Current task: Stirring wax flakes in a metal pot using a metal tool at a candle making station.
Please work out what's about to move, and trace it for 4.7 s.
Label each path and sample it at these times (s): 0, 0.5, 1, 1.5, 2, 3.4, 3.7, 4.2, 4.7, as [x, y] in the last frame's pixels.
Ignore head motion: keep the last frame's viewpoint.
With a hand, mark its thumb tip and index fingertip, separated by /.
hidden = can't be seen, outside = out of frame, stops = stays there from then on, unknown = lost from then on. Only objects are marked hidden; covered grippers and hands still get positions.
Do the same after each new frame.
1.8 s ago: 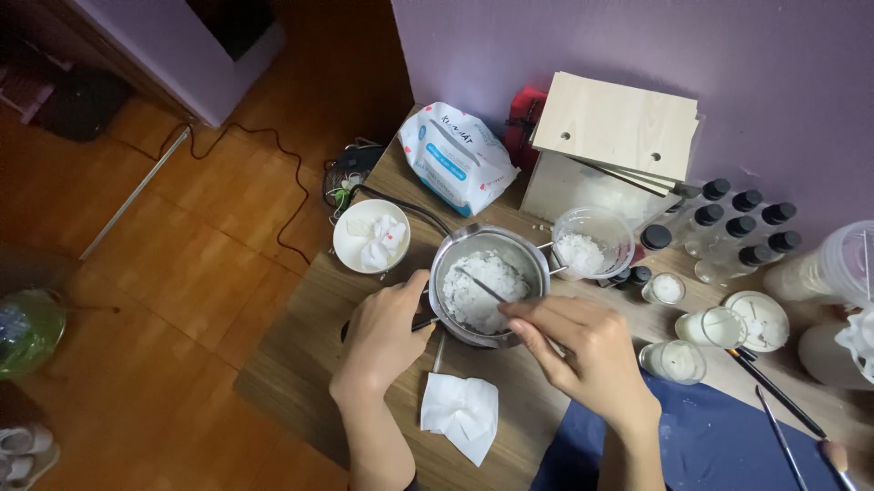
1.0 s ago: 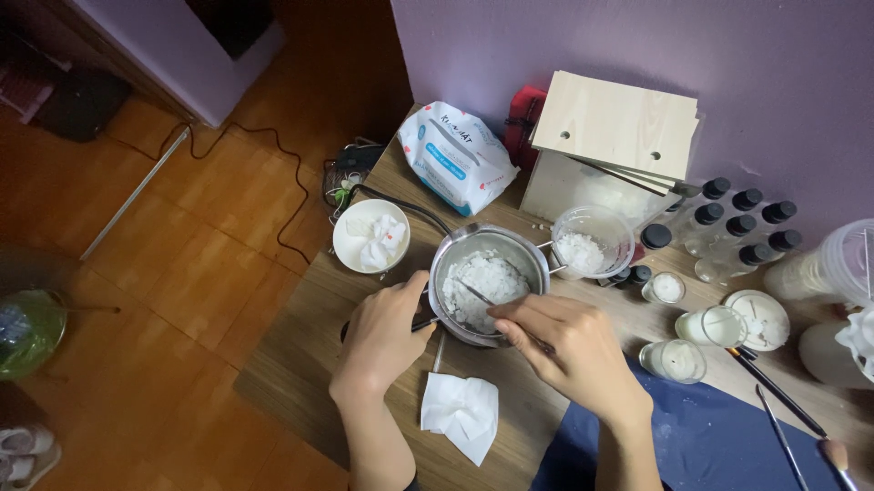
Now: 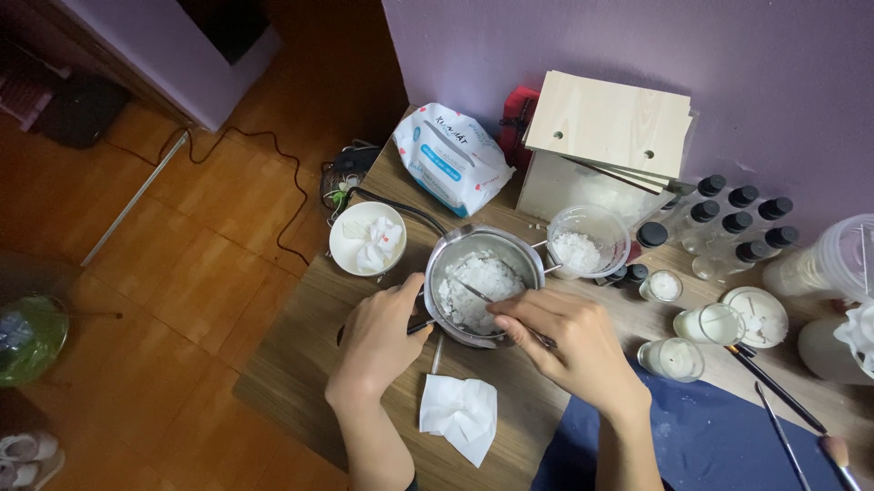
thin metal stirring tool: [494, 303] [493, 299] [492, 298] [495, 304] [493, 306] [523, 319] [534, 298] [532, 309] [540, 318]
right hand: [499, 323]/[497, 320] [500, 321]/[494, 314] [496, 322]/[492, 313] [500, 323]/[498, 320] [502, 321]/[516, 335] [531, 302]/[536, 336] [548, 288]/[559, 320] [541, 300]/[543, 326] [553, 306]/[546, 331]

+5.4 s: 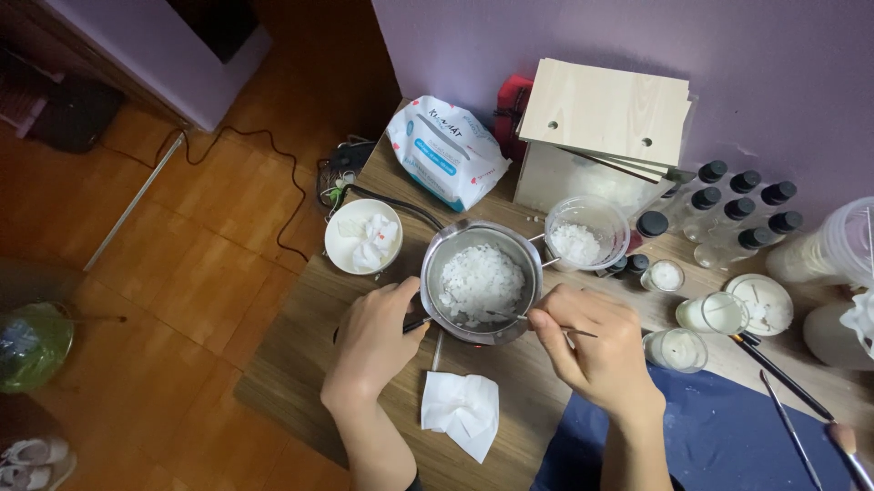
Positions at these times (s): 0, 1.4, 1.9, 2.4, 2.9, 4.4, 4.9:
thin metal stirring tool: [527, 319] [543, 301] [538, 305] [522, 309] [519, 300] [506, 282] [519, 317]
right hand: [539, 308]/[559, 339] [551, 300]/[561, 316] [547, 302]/[563, 326] [528, 308]/[549, 328] [519, 302]/[547, 325] [516, 288]/[520, 303] [532, 307]/[548, 341]

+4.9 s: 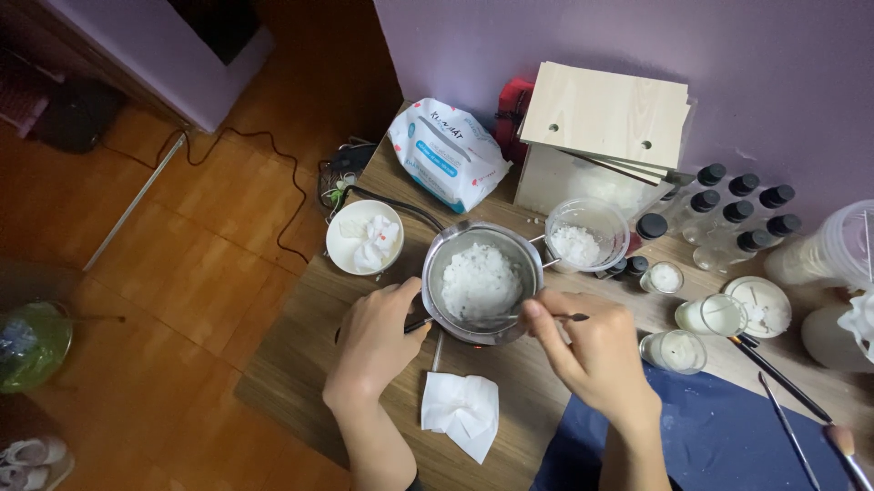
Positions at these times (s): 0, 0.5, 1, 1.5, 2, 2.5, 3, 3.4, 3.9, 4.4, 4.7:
thin metal stirring tool: [520, 316] [542, 295] [505, 276] [495, 317] [555, 305] [546, 303] [498, 281] [490, 318] [545, 302] [497, 281] [505, 292]
left hand: [424, 325]/[412, 315] [425, 325]/[412, 315] [425, 325]/[413, 313] [425, 325]/[412, 315] [425, 326]/[413, 317] [425, 325]/[412, 317] [428, 327]/[414, 317] [428, 326]/[415, 316] [429, 326]/[414, 317] [433, 330]/[425, 298] [449, 361]/[429, 297]
right hand: [534, 306]/[549, 341] [557, 288]/[561, 303] [513, 291]/[522, 298] [503, 317]/[513, 337] [572, 291]/[562, 316] [560, 288]/[567, 312] [506, 295]/[508, 295] [496, 321]/[507, 338] [558, 290]/[557, 311] [506, 298]/[503, 300] [519, 301]/[514, 306]

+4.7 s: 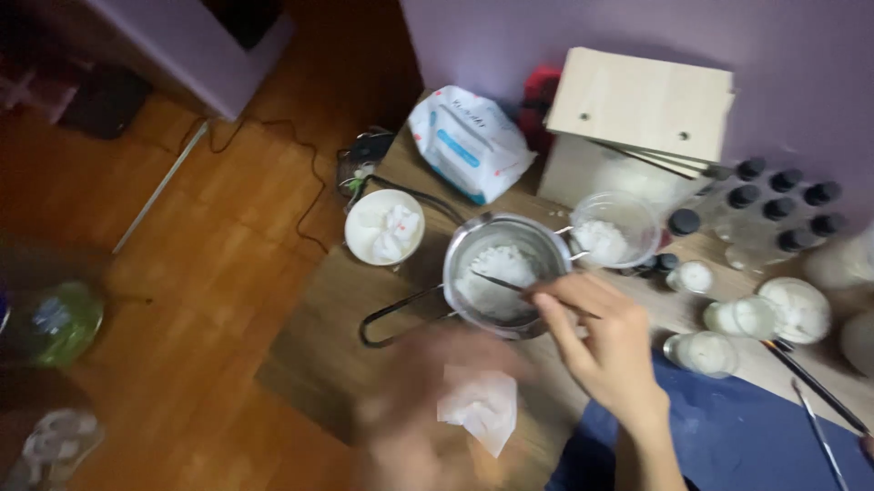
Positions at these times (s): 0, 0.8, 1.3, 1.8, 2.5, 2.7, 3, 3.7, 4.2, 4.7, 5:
thin metal stirring tool: [524, 291] [548, 282] [545, 283] [542, 280] [539, 281] [538, 281] [534, 285] [522, 272] stops
right hand: [540, 300]/[534, 305] [567, 277]/[555, 294] [558, 285]/[557, 297] [554, 284]/[554, 292] [543, 289]/[547, 293] [543, 288]/[545, 292] [538, 290]/[542, 296] [528, 294]/[527, 280] stops

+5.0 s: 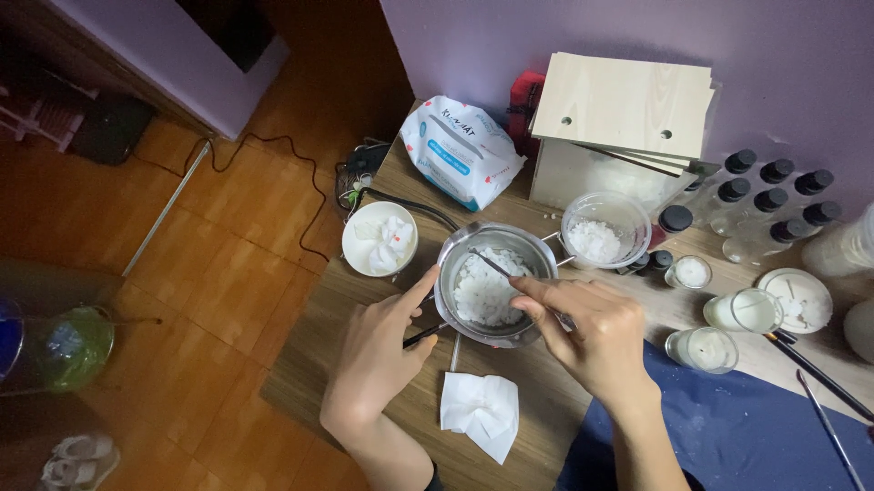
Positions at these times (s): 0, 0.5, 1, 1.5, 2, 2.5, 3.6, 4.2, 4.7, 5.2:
thin metal stirring tool: [511, 278] [520, 276] [530, 268] [527, 268] [530, 268] [526, 271] [530, 270] [524, 272] [522, 275] [517, 278]
right hand: [516, 303]/[513, 285] [521, 300]/[522, 279] [538, 270]/[534, 271] [536, 271]/[532, 268] [540, 272]/[536, 271] [536, 274]/[530, 275] [540, 272]/[533, 274] [536, 273]/[529, 276] [534, 274]/[527, 280] [530, 278]/[523, 284]

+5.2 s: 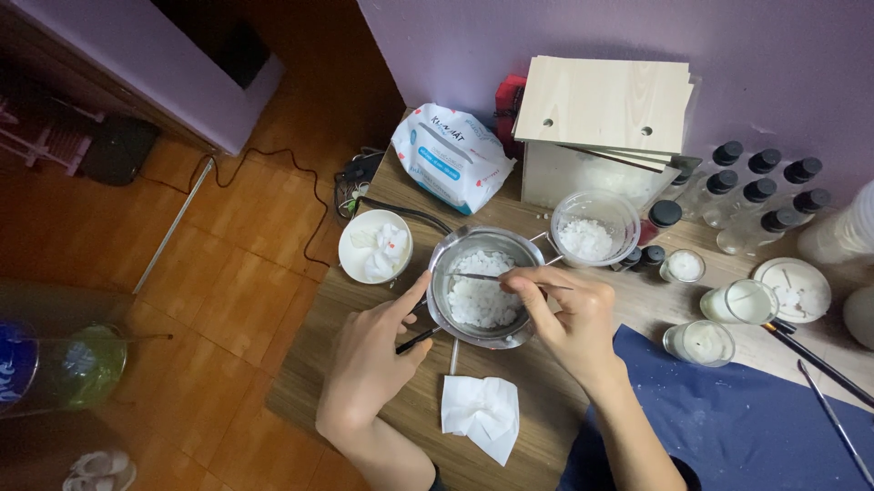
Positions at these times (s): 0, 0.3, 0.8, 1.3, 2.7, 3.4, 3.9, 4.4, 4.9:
thin metal stirring tool: [503, 280] [502, 288] [503, 280] [518, 299] [508, 304] [518, 307] [545, 286] [505, 282] [486, 317]
right hand: [515, 279]/[509, 285] [512, 284]/[507, 294] [513, 281]/[509, 285] [521, 298]/[530, 312] [503, 311]/[523, 317] [514, 309]/[524, 312] [543, 287]/[557, 296] [504, 295]/[514, 291] [491, 319]/[494, 322]

